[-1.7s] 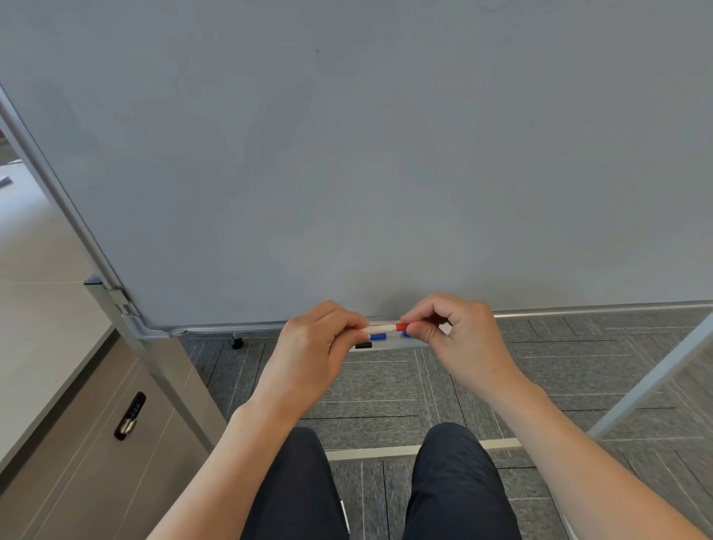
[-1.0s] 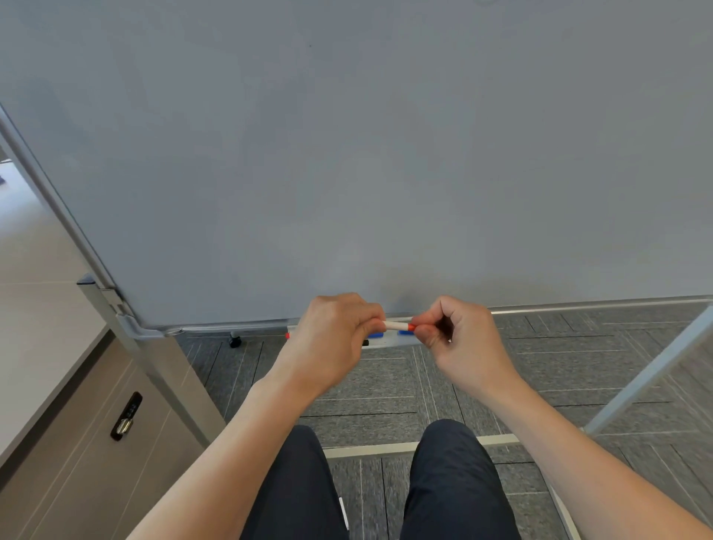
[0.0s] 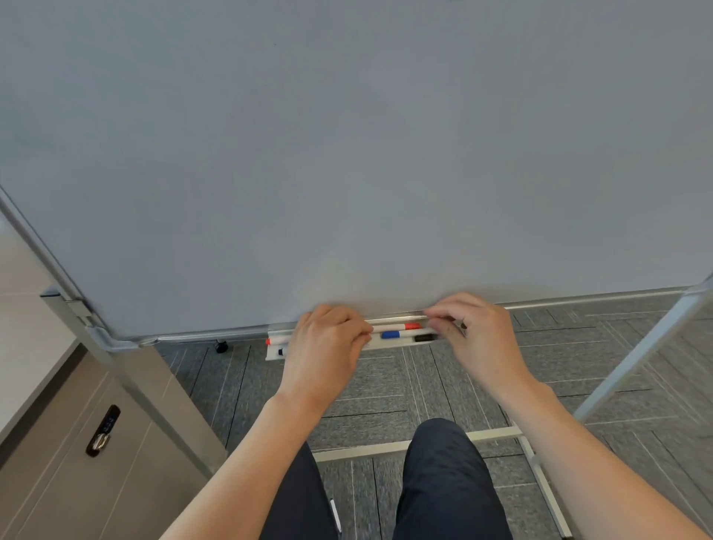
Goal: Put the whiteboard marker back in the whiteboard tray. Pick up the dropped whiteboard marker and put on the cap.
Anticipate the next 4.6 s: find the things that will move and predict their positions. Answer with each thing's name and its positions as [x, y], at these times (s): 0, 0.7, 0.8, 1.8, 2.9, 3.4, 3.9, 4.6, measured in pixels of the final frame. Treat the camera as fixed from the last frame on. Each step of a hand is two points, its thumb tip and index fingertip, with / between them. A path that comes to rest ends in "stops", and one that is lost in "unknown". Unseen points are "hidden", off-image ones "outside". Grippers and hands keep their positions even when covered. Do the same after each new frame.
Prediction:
white marker with black ends: [335, 515] [335, 515] [335, 515] [335, 515] [339, 522] [387, 507] [355, 465] [289, 332]
black marker cap: [424, 337] [424, 337] [424, 337] [412, 418] [401, 522] [422, 504] [433, 458] [358, 317]
white marker with blue cap: hidden [349, 341] [348, 342] [330, 342] stops
left hand: [367, 337]/[369, 332] [357, 342]/[358, 333] [356, 344]/[358, 334] [336, 418]/[342, 413] [328, 512]/[339, 504] [376, 509]/[389, 506] [334, 466]/[355, 459] [288, 326]/[305, 326]
right hand: [431, 322]/[424, 313] [416, 352]/[415, 336] [418, 349]/[415, 335] [414, 423]/[406, 412] [402, 519]/[403, 514] [427, 498]/[425, 491] [442, 476]/[437, 454] [369, 320]/[366, 306]

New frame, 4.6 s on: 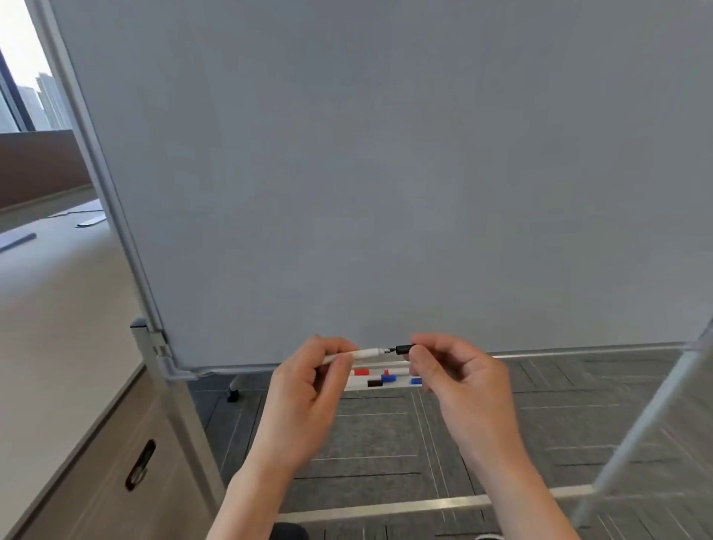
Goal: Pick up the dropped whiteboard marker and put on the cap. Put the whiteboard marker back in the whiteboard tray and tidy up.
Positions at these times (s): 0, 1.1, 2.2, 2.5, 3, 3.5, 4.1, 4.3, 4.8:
white marker with black ends: [356, 355] [380, 355] [354, 374] [354, 373] [367, 376] [368, 376] [353, 376] stops
black marker cap: [404, 349] [403, 358] [374, 380] [373, 377] [385, 379] [386, 379] [372, 379] stops
white marker with blue cap: [363, 380] hidden hidden [380, 374] [377, 373] [382, 373] [371, 374] [370, 374] [372, 369]
white marker with blue cap: [418, 381] hidden hidden hidden [436, 379] [408, 377] hidden hidden hidden
white marker with red ends: [354, 372] [354, 372] [354, 372] [354, 372] [354, 372] [354, 372] [354, 372] [340, 361] [333, 363]
left hand: [347, 355]/[361, 355] [378, 359]/[386, 362] [347, 388]/[349, 371] [348, 385]/[350, 366] [358, 387]/[363, 368] [359, 387]/[365, 366] [347, 388]/[347, 375] [345, 387]/[345, 374] [343, 387]/[344, 369]
right hand: [413, 351]/[411, 339] [405, 358]/[405, 363] [372, 385]/[375, 371] [378, 384]/[382, 367] [449, 385]/[442, 377] [410, 374]/[402, 366] [376, 376]/[370, 371] [380, 370]/[371, 365] [397, 371]/[386, 362]

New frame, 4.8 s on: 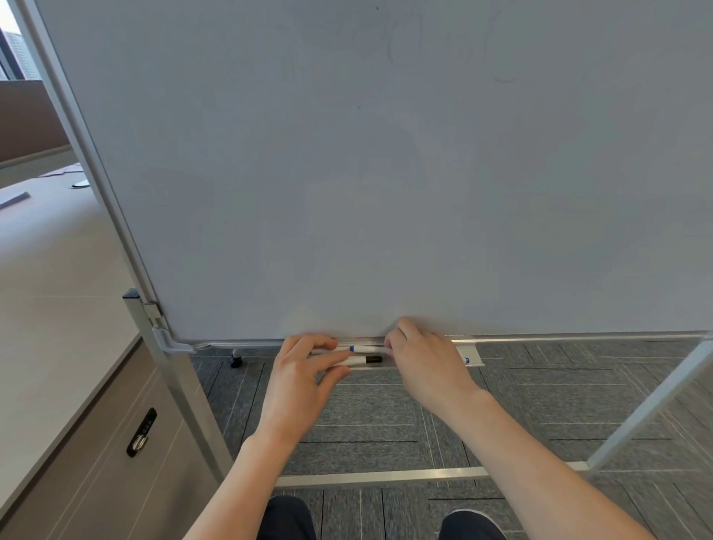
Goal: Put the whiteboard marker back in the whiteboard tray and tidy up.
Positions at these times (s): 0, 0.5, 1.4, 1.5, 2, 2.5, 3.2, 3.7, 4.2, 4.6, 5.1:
white marker with red ends: [422, 357] [422, 357] [422, 357] [422, 357] [422, 357] [412, 361] [405, 360] [408, 352] [411, 343] [457, 336] [435, 342]
white marker with black ends: [353, 360] [360, 358] [368, 355] [368, 354] [369, 354] [368, 356] [366, 356] [367, 356] [367, 356] [367, 355] [381, 360]
white marker with blue cap: [377, 350] [429, 333] [433, 341] [431, 344] [421, 349] [435, 364] stops
white marker with blue cap: hidden [429, 363] [429, 363] [429, 363] [429, 363] [416, 365] [410, 366] [407, 366] [414, 343] [449, 345] [445, 353]
white marker with red ends: [336, 350] [357, 351] [373, 353] [373, 352] [373, 351] [370, 351] [369, 351] [370, 352] [369, 352] [369, 352] [381, 355]
red marker cap: hidden hidden hidden hidden hidden hidden hidden hidden hidden [475, 322] [409, 347]
left hand: [346, 368]/[347, 349] [349, 364]/[355, 349] [357, 357]/[363, 347] [357, 356]/[363, 347] [358, 358]/[364, 348] [357, 357]/[361, 349] [356, 358]/[360, 351] [354, 357]/[360, 349] [356, 359]/[361, 350] [355, 358]/[361, 349] [373, 357]/[379, 346]
right hand: [402, 353]/[391, 343] [440, 343]/[436, 337] [420, 341]/[425, 339] [419, 342]/[424, 341] [426, 357]/[425, 354] [403, 367]/[404, 354] [408, 370]/[396, 358] [408, 371]/[402, 361] [410, 347]/[410, 344] [468, 325]/[464, 326] [457, 336]/[453, 333]

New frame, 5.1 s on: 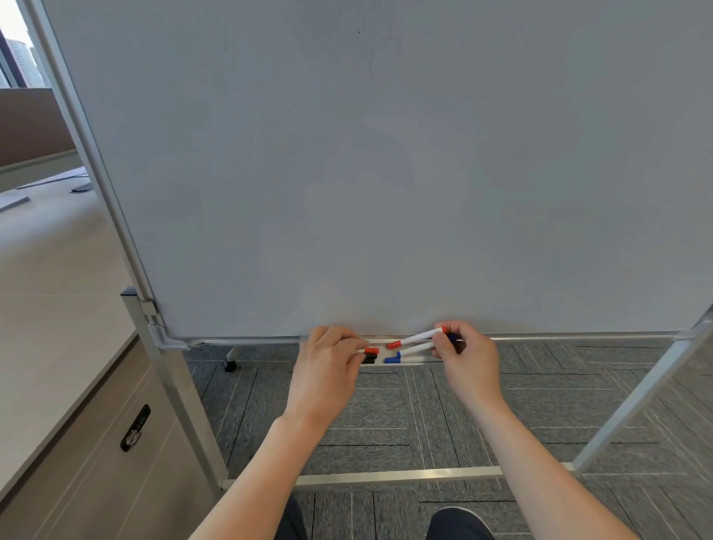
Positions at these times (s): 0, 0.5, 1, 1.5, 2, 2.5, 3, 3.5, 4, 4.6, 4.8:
white marker with red ends: [417, 337] [420, 339] [413, 341] [410, 348] [413, 349] [413, 349] [408, 347] [405, 347] [409, 347] [388, 348] [389, 349]
white marker with black ends: [368, 356] [321, 355] [321, 355] [321, 355] [321, 355] [335, 355] [349, 355] [352, 353] [345, 353] [327, 355] [327, 356]
black marker cap: [371, 356] hidden hidden hidden hidden hidden [369, 355] [369, 353] [369, 353] [350, 354] [351, 355]
white marker with blue cap: [414, 360] [414, 360] [414, 360] [414, 360] [414, 357] [413, 352] [410, 353] [406, 352] [408, 353] [389, 354] [388, 354]
white marker with blue cap: [426, 347] [430, 343] [434, 343] [454, 334] [430, 352] [425, 351] [411, 357] [407, 357] [408, 358] [390, 358] [390, 360]
white marker with black ends: [365, 361] [365, 361] [365, 361] [365, 361] [365, 361] [355, 362] [346, 363] [350, 360] [344, 361] [327, 361] [327, 362]
white marker with red ends: [367, 351] [322, 349] [322, 349] [322, 349] [322, 349] [335, 350] [349, 350] [352, 347] [349, 347] [328, 349] [328, 350]
red marker cap: [393, 344] [397, 346] hidden hidden hidden [388, 347] [385, 347] [386, 347] [388, 347] [367, 348] [366, 349]
left hand: [359, 352]/[365, 342] [396, 351]/[389, 349] [396, 353]/[393, 345] [393, 354]/[391, 354] [389, 350]/[388, 351] [382, 347]/[382, 344] [336, 357]/[338, 345] [342, 356]/[345, 346] [331, 359]/[322, 344] [315, 357]/[299, 338] [314, 357]/[281, 334]
right hand: [439, 333]/[435, 330] [439, 333]/[449, 322] [442, 336]/[439, 330] [465, 340]/[462, 342] [437, 342]/[444, 326] [438, 347]/[444, 344] [422, 354]/[426, 351] [416, 352]/[412, 349] [428, 351]/[430, 344] [403, 353]/[405, 343] [408, 354]/[417, 348]

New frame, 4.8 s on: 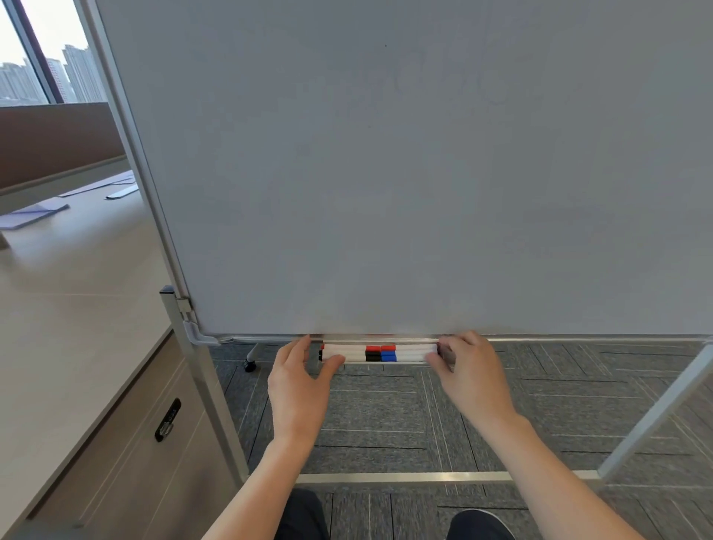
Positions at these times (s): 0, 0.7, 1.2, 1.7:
left hand: [338, 353]/[307, 332] [339, 367]/[317, 341] [338, 365]/[319, 341] [328, 347]/[314, 329]
right hand: [429, 352]/[438, 347] [435, 378]/[444, 348] [435, 374]/[445, 347] [436, 360]/[439, 341]

